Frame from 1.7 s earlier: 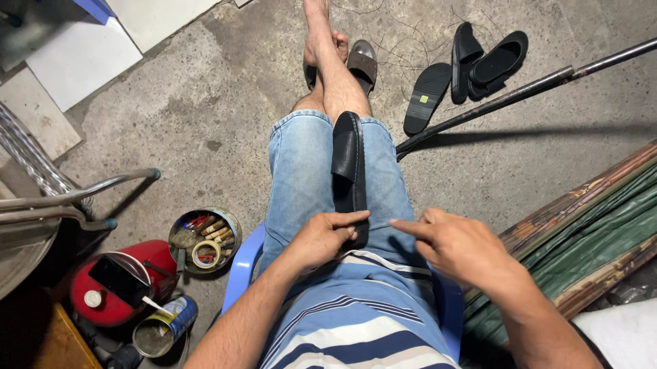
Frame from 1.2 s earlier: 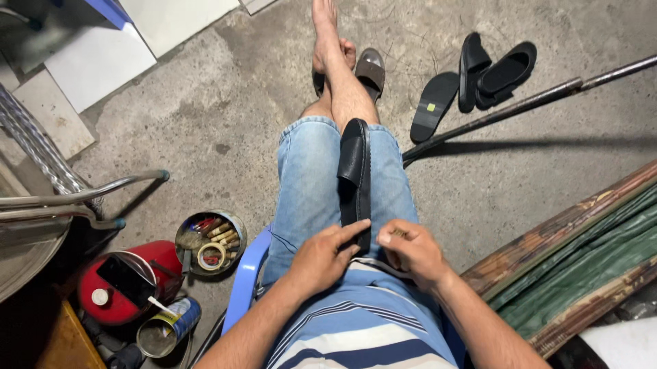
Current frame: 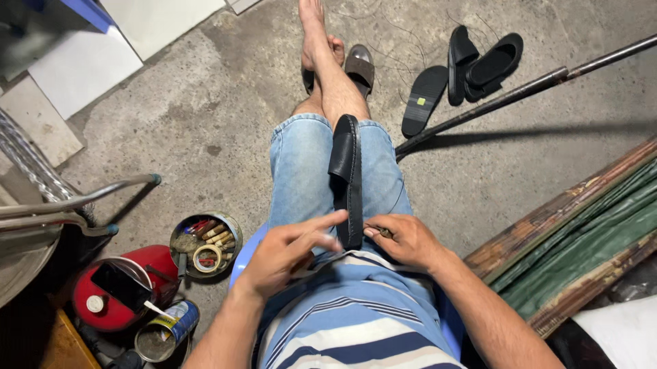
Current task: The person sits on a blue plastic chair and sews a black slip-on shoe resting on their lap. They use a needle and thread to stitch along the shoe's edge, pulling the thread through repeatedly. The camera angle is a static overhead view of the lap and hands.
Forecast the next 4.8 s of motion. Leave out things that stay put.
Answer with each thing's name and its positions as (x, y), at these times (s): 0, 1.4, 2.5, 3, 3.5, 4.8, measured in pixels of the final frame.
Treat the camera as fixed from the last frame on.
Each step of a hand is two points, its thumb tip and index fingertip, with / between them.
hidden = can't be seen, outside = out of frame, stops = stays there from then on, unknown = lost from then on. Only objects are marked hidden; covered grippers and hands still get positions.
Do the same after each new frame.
wooden-handled sewing awl: (384, 233) hidden hidden hidden hidden (484, 194)
thin dark sewing thread: hidden (281, 240) hidden hidden hidden (342, 232)
left hand: (321, 234)/(337, 251) (355, 243)/(350, 235) (354, 241)/(356, 235) (356, 239)/(361, 234) (347, 232)/(366, 215) (330, 241)/(338, 234)
right hand: (366, 231)/(362, 227) (382, 237)/(363, 231) (370, 239)/(363, 232) (366, 236)/(358, 228) (401, 246)/(378, 230) (468, 174)/(473, 164)

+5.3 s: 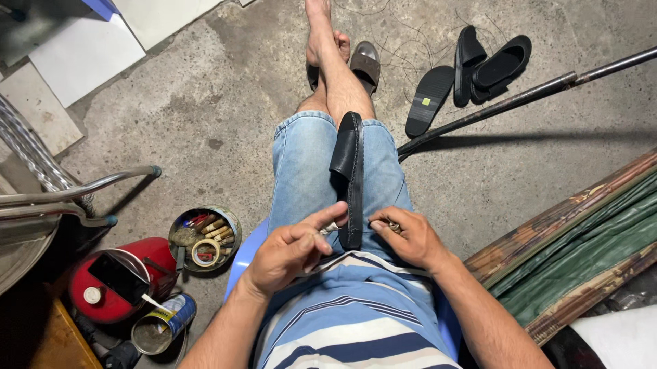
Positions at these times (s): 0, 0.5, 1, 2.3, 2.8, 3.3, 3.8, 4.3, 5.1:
wooden-handled sewing awl: (392, 225) (395, 231) (381, 219) hidden hidden hidden (394, 227) (402, 230) (476, 200)
thin dark sewing thread: hidden hidden hidden (281, 234) hidden hidden hidden hidden (348, 231)
left hand: (312, 239)/(327, 253) (355, 245)/(352, 220) (358, 247)/(361, 248) (357, 232)/(357, 230) (350, 240)/(354, 241) (351, 236)/(369, 217) (351, 241)/(364, 216) (353, 246)/(359, 214) (337, 230)/(342, 226)
right hand: (372, 224)/(369, 219) (373, 227)/(366, 224) (369, 229)/(363, 220) (369, 232)/(363, 225) (371, 243)/(361, 235) (382, 249)/(366, 234) (373, 232)/(372, 228) (380, 231)/(382, 228) (484, 162)/(478, 170)

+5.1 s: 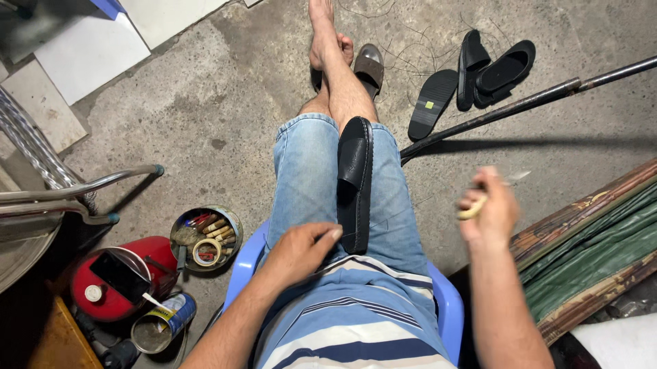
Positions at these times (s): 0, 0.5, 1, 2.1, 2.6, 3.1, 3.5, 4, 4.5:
wooden-handled sewing awl: (478, 205) (394, 231) (390, 231) hidden hidden hidden hidden hidden (395, 236)
thin dark sewing thread: (350, 235) hidden hidden (287, 231) hidden hidden hidden hidden hidden
left hand: (339, 234)/(344, 229) (325, 250)/(329, 265) (338, 238)/(351, 226) (359, 240)/(355, 237) (360, 235)/(360, 232) (351, 242)/(356, 241) (352, 239)/(360, 214) (351, 234)/(363, 216) (353, 246)/(364, 221)
right hand: (486, 167)/(481, 175) (378, 231)/(375, 229) (375, 230)/(368, 225) (385, 239)/(366, 229) (370, 233)/(365, 226) (368, 240)/(360, 235) (371, 240)/(362, 231) (376, 240)/(365, 228) (374, 238)/(374, 235)

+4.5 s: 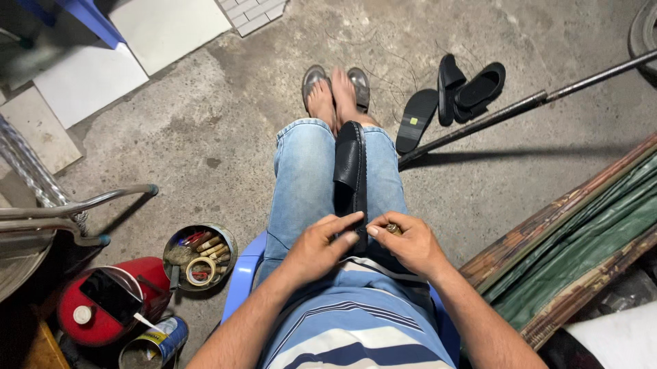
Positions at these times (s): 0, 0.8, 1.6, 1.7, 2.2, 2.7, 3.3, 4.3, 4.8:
wooden-handled sewing awl: (392, 228) (439, 212) (391, 235) (391, 236) (378, 234) hidden hidden hidden hidden
thin dark sewing thread: hidden (350, 238) (318, 236) (314, 236) (297, 235) (285, 230) (281, 230) hidden hidden
left hand: (352, 238)/(362, 214) (337, 236)/(345, 231) (350, 241)/(356, 228) (346, 244)/(352, 229) (196, 204)/(180, 197) (358, 245)/(353, 240) (358, 239)/(357, 236) (353, 238)/(368, 215) (350, 242)/(345, 231)
right hand: (372, 230)/(371, 228) (431, 185)/(436, 184) (372, 234)/(372, 234) (373, 234)/(376, 235) (386, 241)/(368, 230) (386, 242)/(365, 232) (369, 237)/(363, 230) (396, 255)/(372, 238) (382, 243)/(367, 232)

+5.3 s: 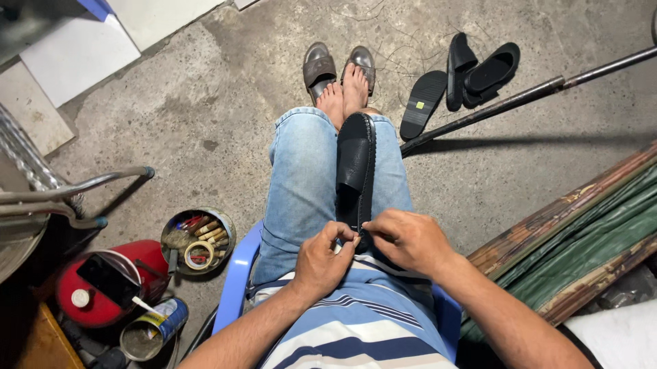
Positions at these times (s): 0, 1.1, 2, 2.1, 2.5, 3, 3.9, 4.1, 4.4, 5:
wooden-handled sewing awl: hidden hidden hidden hidden (497, 192) (391, 231) (372, 229) (369, 227) hidden hidden
thin dark sewing thread: hidden hidden hidden hidden (412, 207) (357, 216) (276, 228) stops
left hand: (353, 241)/(350, 238) (350, 236)/(364, 212) (343, 250)/(342, 221) (334, 243)/(340, 218) (341, 242)/(346, 234) (331, 237)/(346, 233) (177, 203)/(144, 195) (331, 235)/(335, 218) (353, 239)/(351, 233) (357, 233)/(357, 231)
right hand: (371, 238)/(364, 227) (387, 248)/(368, 233) (365, 243)/(351, 231) (348, 236)/(345, 231) (486, 175)/(489, 157) (374, 230)/(371, 226) (378, 237)/(367, 227) (378, 234)/(361, 228) (382, 234)/(364, 227) (376, 231)/(365, 226)

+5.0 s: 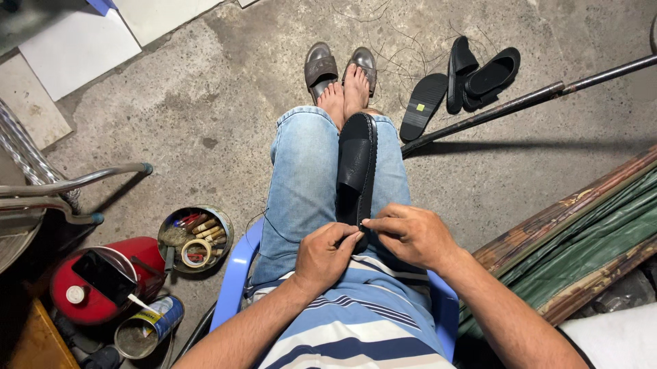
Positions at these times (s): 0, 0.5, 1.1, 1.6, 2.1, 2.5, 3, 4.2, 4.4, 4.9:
wooden-handled sewing awl: hidden hidden hidden (402, 224) (404, 228) hidden hidden (388, 221) (380, 224) hidden
thin dark sewing thread: (275, 228) hidden hidden hidden hidden hidden (364, 223) (298, 213) (298, 220) (285, 219)
left hand: (358, 233)/(359, 231) (335, 245)/(335, 249) (351, 229)/(373, 211) (360, 236)/(370, 209) (352, 240)/(353, 202) (340, 242)/(342, 209) (338, 240)/(344, 228) (252, 194)/(256, 194) (247, 192)/(255, 173) (360, 232)/(360, 230)
right hand: (377, 232)/(366, 226) (374, 235)/(365, 228) (394, 251)/(372, 229) (383, 225)/(382, 226) (383, 229)/(384, 230) (357, 236)/(350, 227) (426, 193)/(436, 164) (392, 227)/(378, 214) (383, 232)/(370, 221) (382, 232)/(369, 226)

